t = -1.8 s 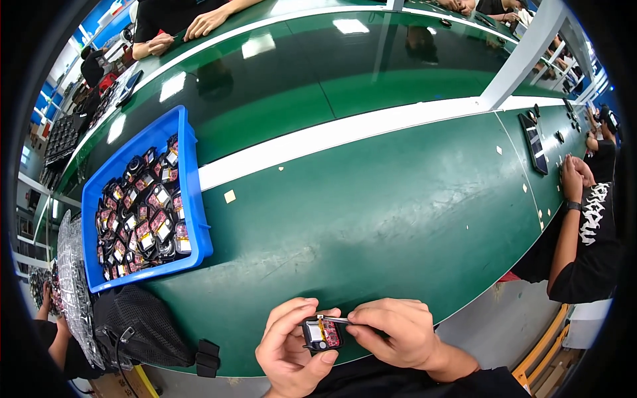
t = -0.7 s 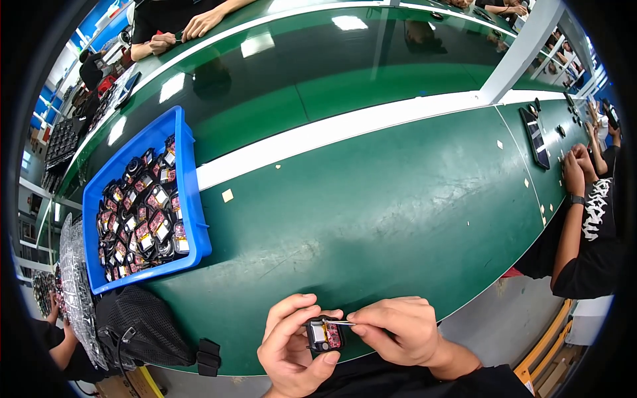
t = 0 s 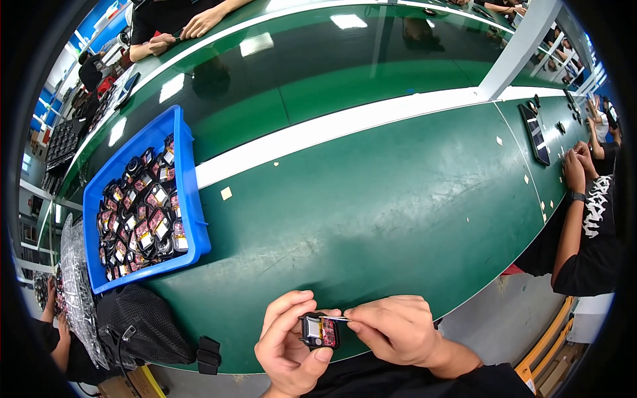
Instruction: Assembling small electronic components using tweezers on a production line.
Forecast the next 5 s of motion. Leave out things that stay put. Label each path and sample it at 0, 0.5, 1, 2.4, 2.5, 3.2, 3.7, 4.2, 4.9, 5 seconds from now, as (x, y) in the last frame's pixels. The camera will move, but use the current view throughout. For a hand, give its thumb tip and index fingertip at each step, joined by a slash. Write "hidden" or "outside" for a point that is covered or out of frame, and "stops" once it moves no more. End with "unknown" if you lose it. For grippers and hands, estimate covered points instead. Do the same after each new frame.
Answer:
metal tweezers: (337, 317) (336, 314) (337, 313) (351, 314) (352, 313) (352, 329) hidden hidden hidden hidden
small black electronic module: hidden hidden hidden hidden hidden hidden hidden (533, 188) (526, 194) (523, 195)
left hand: (331, 351)/(309, 300) (327, 348)/(308, 299) (334, 345)/(308, 295) (182, 271)/(160, 259) (191, 280)/(168, 267) (341, 338)/(327, 323) (301, 330)/(300, 321) (308, 331)/(303, 320) (322, 336)/(316, 319) (322, 336)/(315, 319)
right hand: (352, 322)/(355, 313) (351, 319)/(353, 312) (353, 319)/(354, 311) (355, 317)/(357, 309) (354, 318)/(356, 308) (347, 335)/(349, 322) (339, 339)/(339, 322) (338, 339)/(337, 322) (522, 201)/(536, 189) (515, 197)/(528, 191)

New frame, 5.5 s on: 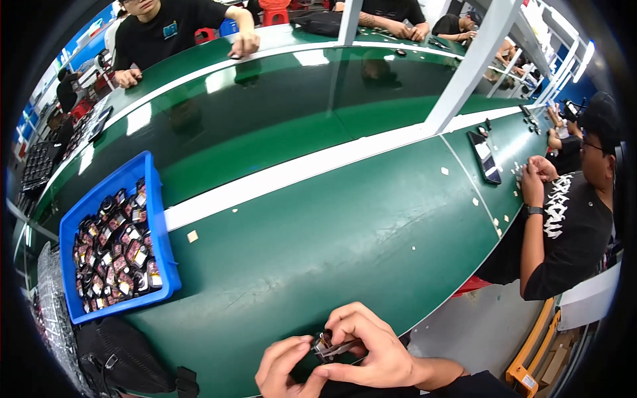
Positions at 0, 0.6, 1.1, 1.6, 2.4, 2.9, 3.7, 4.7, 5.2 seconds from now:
metal tweezers: (341, 347) (314, 345) (303, 345) (308, 344) (305, 342) (326, 339) (321, 340) (313, 347) (299, 358)
small black electronic module: (325, 345) (282, 345) (276, 350) (278, 349) (279, 348) (197, 351) hidden hidden hidden
left hand: (331, 363)/(308, 341) (309, 374)/(264, 335) (305, 382)/(264, 335) (305, 383)/(266, 334) (309, 380)/(267, 334) (231, 380)/(174, 340) (134, 288)/(118, 284) (274, 358)/(245, 327) (303, 362)/(293, 350)
right hand: (323, 367)/(341, 339) (312, 354)/(316, 332) (322, 345)/(313, 334) (322, 345)/(319, 336) (322, 344)/(317, 336) (328, 341)/(328, 331) (325, 342)/(326, 333) (320, 347)/(316, 335) (315, 350)/(313, 337)

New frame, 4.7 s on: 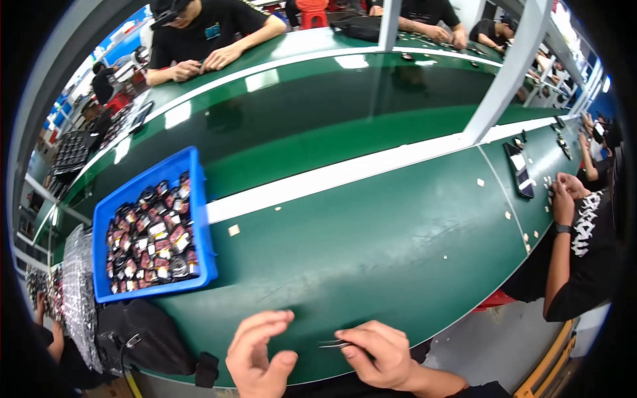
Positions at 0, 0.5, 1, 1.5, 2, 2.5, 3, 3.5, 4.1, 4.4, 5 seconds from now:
metal tweezers: (337, 343) (323, 352) hidden hidden hidden (327, 354) (350, 340) (478, 257) (386, 348) (383, 360) (342, 339)
small black electronic module: hidden hidden hidden hidden hidden hidden (492, 242) (484, 252) (349, 333) (342, 347) (328, 337)
left hand: (300, 350)/(276, 318) (327, 356)/(318, 344) (325, 355)/(317, 345) (328, 359)/(316, 345) (326, 353)/(321, 344) (321, 352)/(320, 346) (314, 351)/(314, 334) (317, 350)/(320, 342) (339, 365)/(324, 328) (350, 372)/(332, 331) (331, 368)/(317, 326)
right hand: (344, 344)/(342, 332) (339, 346)/(339, 334) (330, 359)/(332, 344) (329, 358)/(330, 342) (328, 357)/(330, 342) (327, 359)/(330, 345) (351, 343)/(355, 331) (465, 264)/(485, 251) (357, 355)/(367, 330) (349, 373)/(364, 345) (349, 345)/(350, 331)

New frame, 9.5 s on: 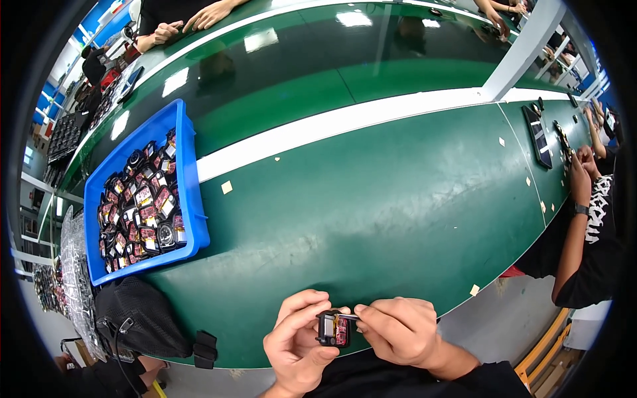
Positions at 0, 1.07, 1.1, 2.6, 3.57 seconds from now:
metal tweezers: (350, 316) (365, 308) (367, 308) (345, 326) (340, 325)
small black electronic module: (334, 328) (221, 310) (209, 301) hidden hidden
left hand: (335, 356)/(326, 303) (232, 338)/(202, 282) (217, 330)/(184, 276) (343, 325)/(338, 319) (339, 322)/(335, 318)
right hand: (359, 319)/(359, 310) (367, 311)/(374, 303) (367, 311)/(374, 303) (353, 333)/(358, 320) (350, 332)/(353, 318)

